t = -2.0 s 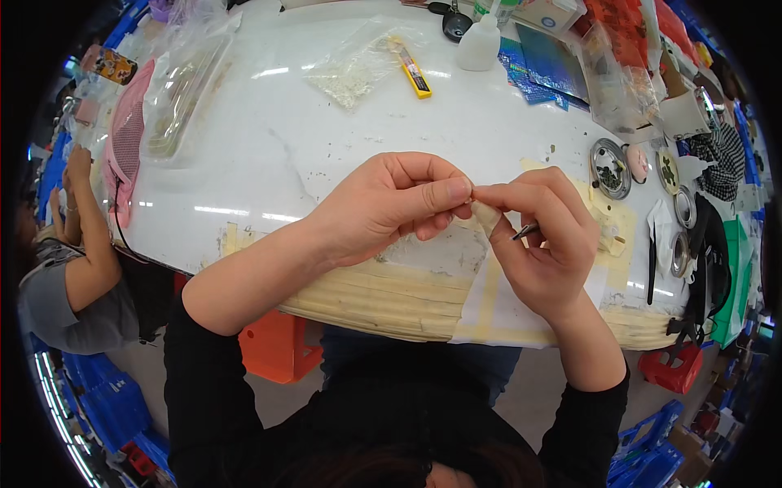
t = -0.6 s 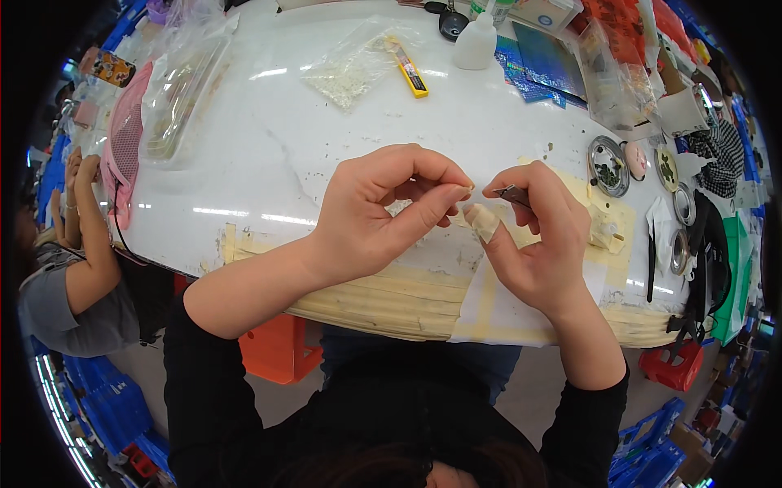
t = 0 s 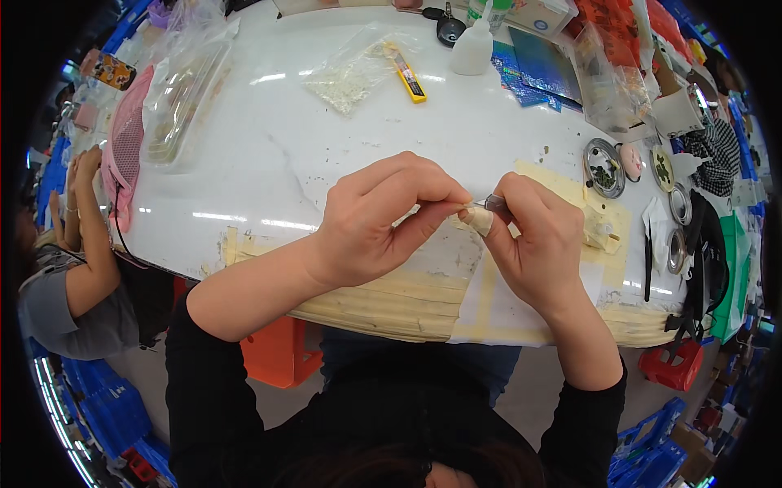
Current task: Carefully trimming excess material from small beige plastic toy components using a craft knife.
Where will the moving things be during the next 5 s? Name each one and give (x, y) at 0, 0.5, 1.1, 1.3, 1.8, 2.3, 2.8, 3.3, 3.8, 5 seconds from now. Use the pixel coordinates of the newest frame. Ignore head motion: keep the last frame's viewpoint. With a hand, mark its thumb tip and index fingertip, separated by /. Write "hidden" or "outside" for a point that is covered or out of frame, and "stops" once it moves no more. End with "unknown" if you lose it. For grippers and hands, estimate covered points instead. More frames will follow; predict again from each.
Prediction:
metal craft knife: (495, 204) (492, 204) (492, 208) (493, 210) (496, 210) (492, 210) (519, 213) (530, 223) (534, 228) (498, 200)
small beige plastic part: (469, 205) (469, 208) (469, 211) (469, 213) (471, 213) (470, 215) (461, 179) (468, 190) (470, 191) (468, 203)
left hand: (447, 200)/(460, 193) (450, 204)/(460, 194) (448, 206)/(460, 199) (445, 206)/(459, 203) (446, 206)/(459, 202) (447, 208)/(460, 202) (446, 181)/(452, 185) (455, 187)/(461, 200) (457, 187)/(464, 204) (446, 202)/(458, 194)
right hand: (463, 210)/(507, 217) (471, 219)/(500, 216) (472, 216)/(496, 220) (472, 220)/(497, 223) (469, 220)/(502, 221) (461, 218)/(503, 223) (495, 208)/(493, 188) (502, 217)/(477, 184) (495, 220)/(477, 192) (466, 210)/(513, 207)

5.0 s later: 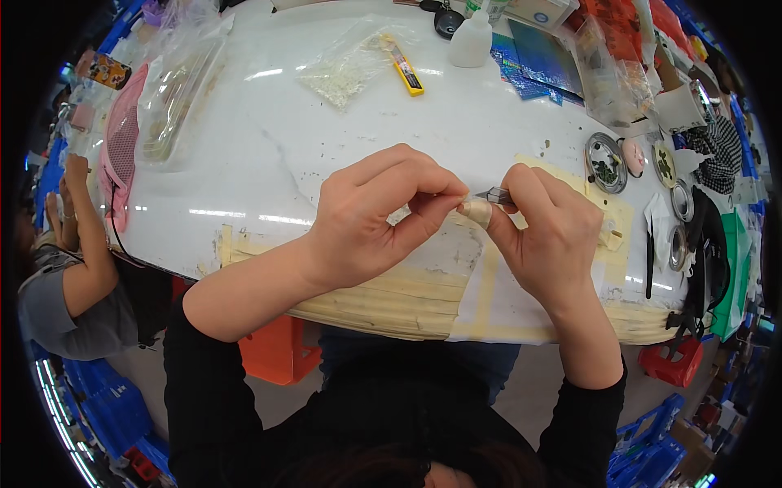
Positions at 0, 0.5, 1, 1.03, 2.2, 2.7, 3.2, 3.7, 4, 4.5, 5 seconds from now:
metal craft knife: (497, 195) (493, 195) (489, 197) (488, 196) (499, 191) (507, 199) (519, 238) (515, 235) (515, 232) (504, 226) (507, 189)
small beige plastic part: hidden hidden hidden hidden (431, 207) (447, 154) (465, 187) stops
left hand: (443, 198)/(455, 190) (444, 196)/(456, 189) (439, 195)/(451, 187) (440, 195)/(451, 187) (424, 209)/(416, 200) (444, 159)/(437, 181) (452, 175)/(460, 198) (452, 176)/(458, 195) (454, 182)/(454, 203) (450, 203)/(461, 188) (437, 193)/(455, 183)
right hand: (464, 206)/(513, 203) (471, 206)/(506, 202) (475, 205)/(504, 204) (476, 205)/(505, 204) (477, 196)/(519, 202) (474, 209)/(493, 197) (488, 210)/(478, 193) (492, 210)/(477, 185) (492, 212)/(474, 183) (497, 202)/(486, 183) (471, 213)/(496, 191)

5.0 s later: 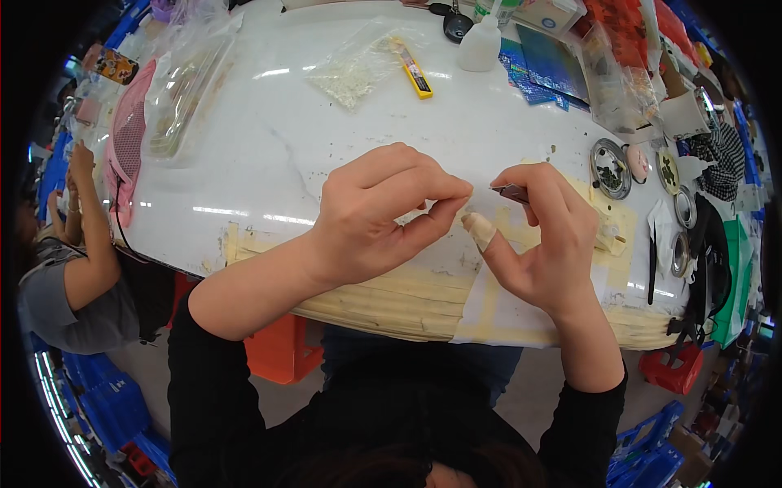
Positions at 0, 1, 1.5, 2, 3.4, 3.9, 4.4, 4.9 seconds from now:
metal craft knife: (514, 193) (497, 195) (496, 197) (495, 201) (493, 205) (508, 199) (525, 230) (520, 231)
right hand: (478, 216)/(503, 194) (481, 207)/(514, 205) (491, 208)/(512, 205) (498, 209)/(515, 210) (483, 213)/(506, 208) (469, 216)/(519, 215) (507, 214)/(484, 178) (501, 220)/(472, 181)

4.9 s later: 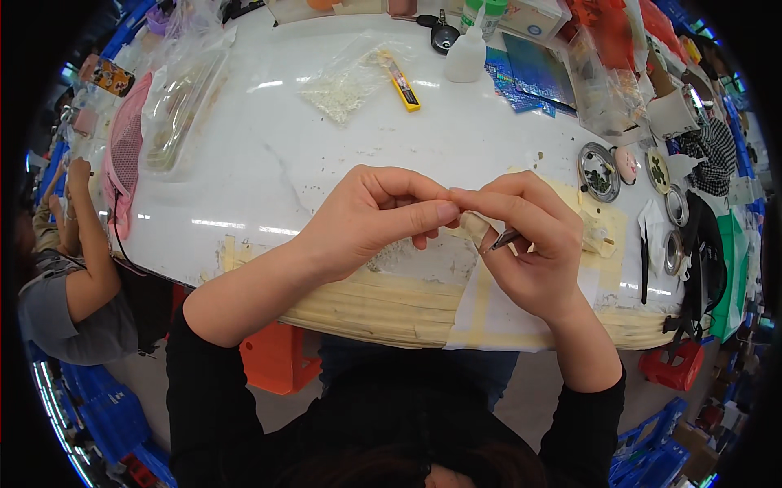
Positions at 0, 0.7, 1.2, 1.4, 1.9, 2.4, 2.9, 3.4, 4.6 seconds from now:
metal craft knife: (507, 238) (511, 237) (512, 220) (508, 225) (488, 204) (485, 207) stops
left hand: (445, 208)/(456, 212) (446, 215)/(455, 213) (437, 208)/(450, 198) (439, 212)/(452, 202) (436, 213)/(449, 200) (431, 207)/(452, 198) (428, 209)/(452, 199) unknown
right hand: (489, 228)/(459, 192) (489, 226)/(463, 194) (492, 224)/(474, 193) (489, 226)/(472, 200) (470, 225)/(482, 207) (468, 217)/(501, 214) (469, 218)/(499, 214) stops

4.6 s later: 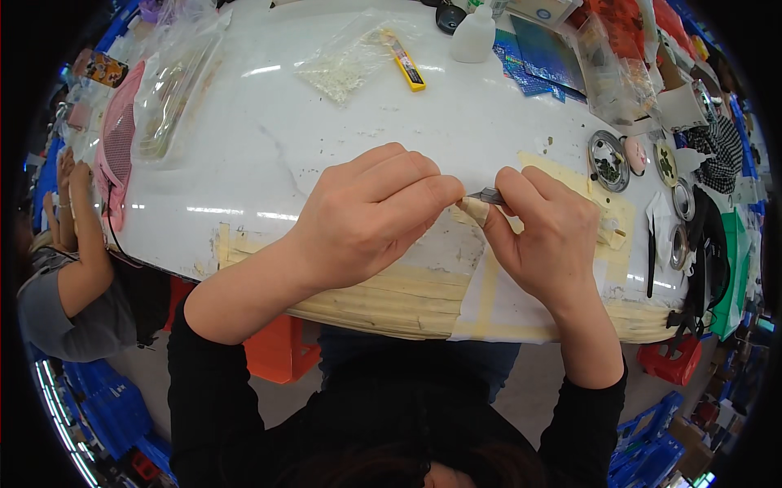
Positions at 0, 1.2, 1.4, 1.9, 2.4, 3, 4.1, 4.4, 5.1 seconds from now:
metal craft knife: (490, 195) (498, 267) (519, 221) (506, 175) (490, 191) (487, 192) (493, 190) (492, 190) (512, 203)
small beige plastic part: (463, 199) (458, 196) (457, 194) (437, 153) (462, 188) (462, 190) hidden hidden hidden
small beige plastic part: hidden hidden hidden hidden hidden hidden hidden (424, 191) (459, 182)
left hand: (429, 196)/(457, 184) (449, 204)/(441, 207) (447, 202)/(440, 204) (422, 161)/(424, 158) (430, 188)/(453, 180) (424, 192)/(453, 179) (390, 125)/(387, 122) (415, 188)/(409, 180) (455, 185)/(447, 193)
right hand: (480, 207)/(503, 202) (485, 228)/(474, 211) (489, 215)/(498, 201) (476, 201)/(500, 181) (485, 200)/(509, 201) (486, 203)/(506, 203) (478, 203)/(507, 204) (480, 201)/(509, 203) (482, 211)/(485, 193)

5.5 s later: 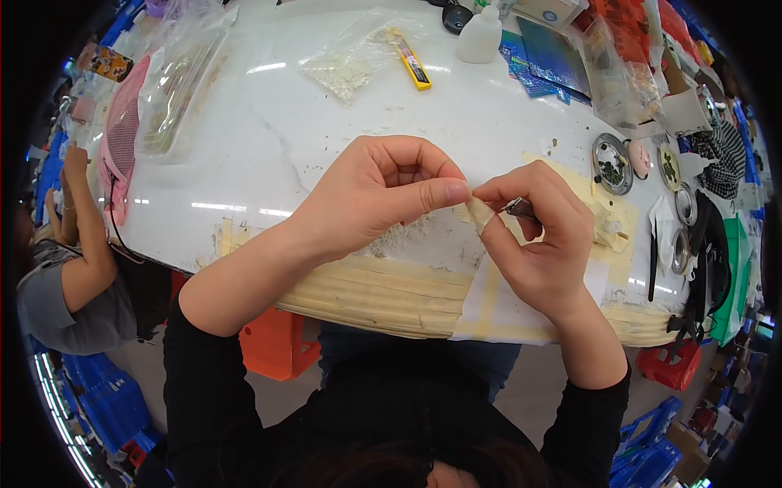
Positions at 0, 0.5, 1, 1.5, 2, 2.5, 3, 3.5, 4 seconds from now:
metal craft knife: (518, 207) (527, 210) (499, 191) stops
left hand: (463, 190)/(455, 193) (452, 205)/(464, 191) (445, 196)/(460, 186) (445, 197)/(462, 186) (444, 194)/(461, 186) (442, 196)/(461, 187) (441, 191)/(462, 183) (442, 199)/(460, 190) unknown
right hand: (491, 213)/(484, 195) (494, 219)/(492, 196) (479, 202)/(510, 198) (479, 202)/(507, 200) (496, 204)/(510, 205) (493, 200)/(512, 203) (495, 201)/(511, 203) (499, 202)/(516, 204) (488, 204)/(511, 204)

